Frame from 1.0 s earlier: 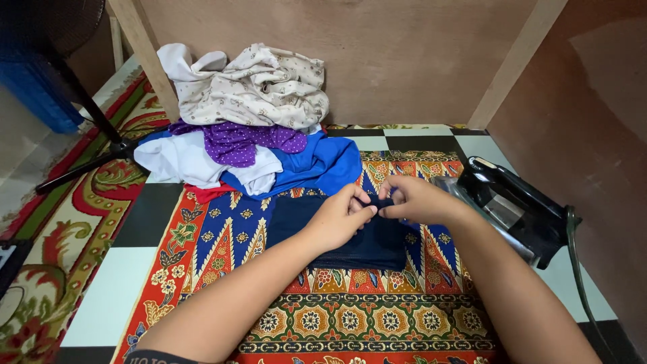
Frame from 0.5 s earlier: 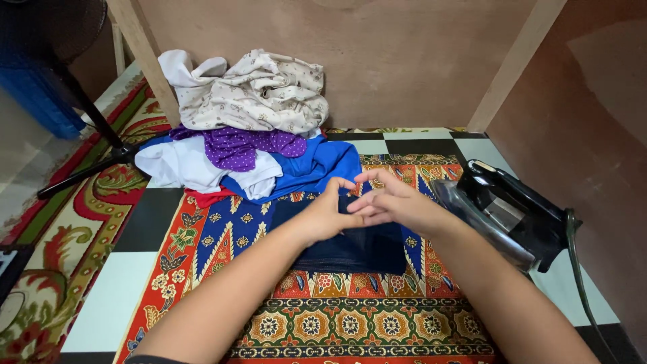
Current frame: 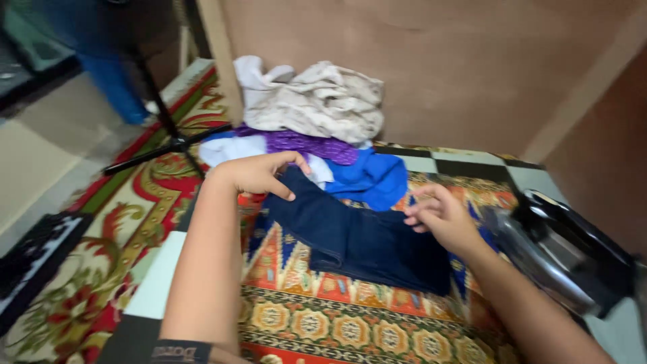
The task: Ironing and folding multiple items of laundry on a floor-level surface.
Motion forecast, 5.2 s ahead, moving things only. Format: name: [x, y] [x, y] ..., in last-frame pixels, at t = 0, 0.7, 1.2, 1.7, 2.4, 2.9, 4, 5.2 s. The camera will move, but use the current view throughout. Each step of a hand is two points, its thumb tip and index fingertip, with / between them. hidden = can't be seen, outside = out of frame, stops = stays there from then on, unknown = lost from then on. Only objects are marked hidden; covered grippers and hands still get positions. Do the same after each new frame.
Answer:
navy blue garment: [359, 238] [317, 235] [344, 249] [337, 247] [307, 234] [320, 236] [347, 247] [352, 232]
left hand: [291, 201]/[309, 175] [322, 192]/[317, 171] [380, 223]/[351, 228] [367, 219]/[362, 205] [409, 267]/[397, 251] [419, 299]/[414, 276] [386, 241]/[383, 235] [309, 159]/[310, 161]
right hand: [421, 212]/[417, 197] [384, 223]/[379, 211] [417, 214]/[420, 209] [415, 214]/[413, 210] [425, 214]/[415, 216] [424, 219]/[421, 220] [424, 212]/[427, 198] [294, 190]/[303, 193]

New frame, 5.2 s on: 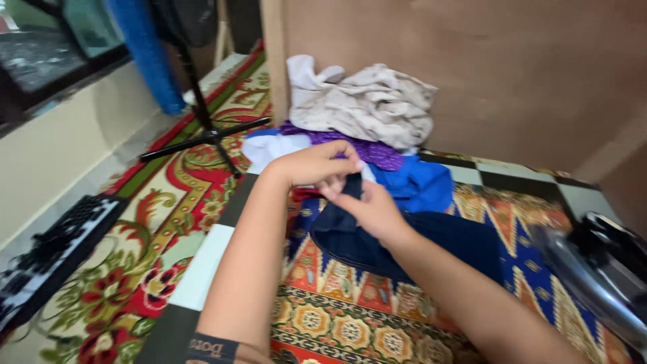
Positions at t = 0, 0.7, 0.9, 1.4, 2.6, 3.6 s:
navy blue garment: [394, 245] [433, 257] [432, 256] [438, 257] [441, 257] [433, 261]
left hand: [357, 166]/[355, 167] [405, 216]/[397, 211] [400, 215]/[389, 212] [403, 215]/[398, 213] [407, 227]/[402, 223] [413, 251]/[413, 236]
right hand: [335, 196]/[343, 199] [468, 231]/[473, 244] [462, 239]/[467, 243] [483, 256]/[478, 247] [408, 309]/[388, 270] [445, 267]/[441, 253]

